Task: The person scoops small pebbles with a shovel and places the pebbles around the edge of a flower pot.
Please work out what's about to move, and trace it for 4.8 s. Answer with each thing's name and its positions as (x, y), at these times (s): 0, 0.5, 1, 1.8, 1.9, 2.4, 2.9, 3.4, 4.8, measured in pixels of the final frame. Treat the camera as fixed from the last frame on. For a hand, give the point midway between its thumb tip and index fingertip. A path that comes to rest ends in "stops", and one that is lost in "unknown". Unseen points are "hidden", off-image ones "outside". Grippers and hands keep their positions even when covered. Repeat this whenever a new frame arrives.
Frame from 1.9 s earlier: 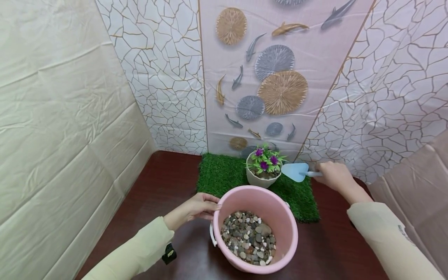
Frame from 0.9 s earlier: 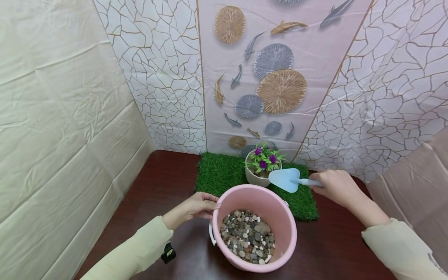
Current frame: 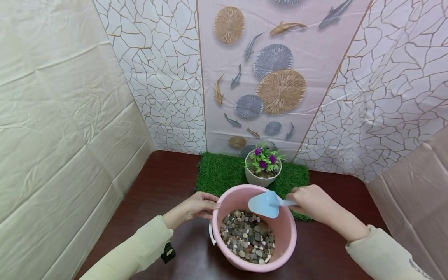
light blue plastic shovel: (269, 204) (265, 218) (264, 218) (245, 229) (242, 230) (243, 228) (242, 225) (241, 224) (253, 208)
scoop of small pebbles: hidden hidden hidden hidden hidden hidden (226, 230) (223, 228) (234, 208)
right hand: (295, 204) (286, 214) (278, 213) unknown

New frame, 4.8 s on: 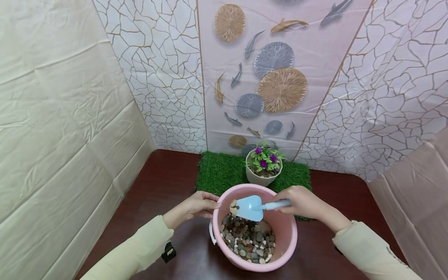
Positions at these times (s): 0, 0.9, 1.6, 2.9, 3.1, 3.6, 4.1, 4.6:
light blue plastic shovel: (253, 208) (271, 194) (288, 184) (294, 180) (293, 177) (288, 175) stops
scoop of small pebbles: (234, 208) (252, 191) (268, 179) (277, 176) (276, 174) (273, 174) hidden hidden
right hand: (279, 206) (296, 196) (311, 188) (313, 182) (311, 180) (306, 176) (305, 171) (307, 170)

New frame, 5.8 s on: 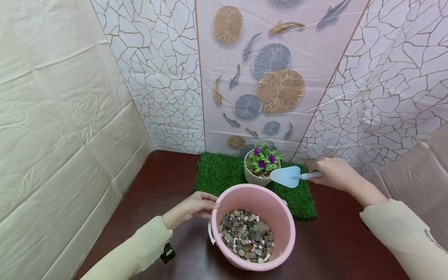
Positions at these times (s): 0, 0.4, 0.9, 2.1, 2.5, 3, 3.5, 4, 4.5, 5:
light blue plastic shovel: (290, 177) (285, 182) (271, 195) (253, 223) (246, 231) (238, 230) (239, 229) (240, 228) (243, 219) (248, 211)
scoop of small pebbles: hidden hidden hidden hidden hidden hidden hidden (224, 232) (225, 222) (229, 213)
right hand: (314, 178) (310, 183) (297, 195) (272, 220) (268, 225) (260, 224) (261, 223) (263, 221) (266, 213) (272, 208)

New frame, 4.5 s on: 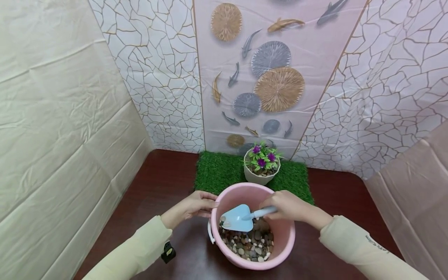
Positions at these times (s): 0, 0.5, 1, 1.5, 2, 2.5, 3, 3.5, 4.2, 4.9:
light blue plastic shovel: (243, 218) (248, 210) (255, 204) (264, 196) (277, 187) (289, 182) (297, 178) (300, 173) (296, 164) (292, 159)
scoop of small pebbles: (225, 221) (229, 213) (236, 205) (244, 195) (258, 183) (270, 176) (278, 172) (282, 166) (282, 161) hidden
right hand: (266, 212) (272, 207) (281, 202) (289, 195) (302, 189) (312, 185) (318, 182) (318, 177) (313, 168) (309, 161)

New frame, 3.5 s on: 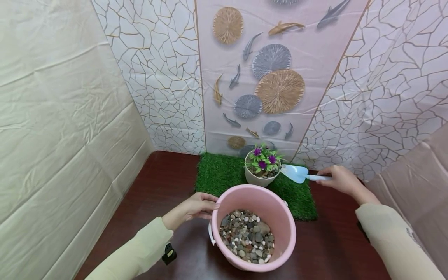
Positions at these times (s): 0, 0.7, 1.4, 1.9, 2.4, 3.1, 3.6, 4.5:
light blue plastic shovel: (300, 175) (297, 166) (292, 160) (296, 162) (305, 166) (287, 174) (276, 182) (258, 208)
right hand: (319, 179) (314, 170) (310, 163) (314, 166) (324, 169) (311, 177) (301, 184) (282, 207)

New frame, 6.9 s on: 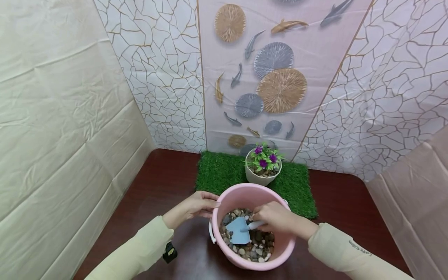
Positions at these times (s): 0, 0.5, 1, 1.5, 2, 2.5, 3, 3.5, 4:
light blue plastic shovel: (242, 229) (244, 224) (249, 211) (251, 205) (257, 201) (268, 191) (280, 183) (290, 180) (300, 176)
scoop of small pebbles: hidden (230, 228) (233, 216) (237, 210) (243, 203) (253, 191) (264, 182) (274, 177) (285, 172)
right hand: (262, 225) (266, 219) (272, 208) (275, 203) (282, 200) (293, 190) (304, 184) (312, 182) (320, 180)

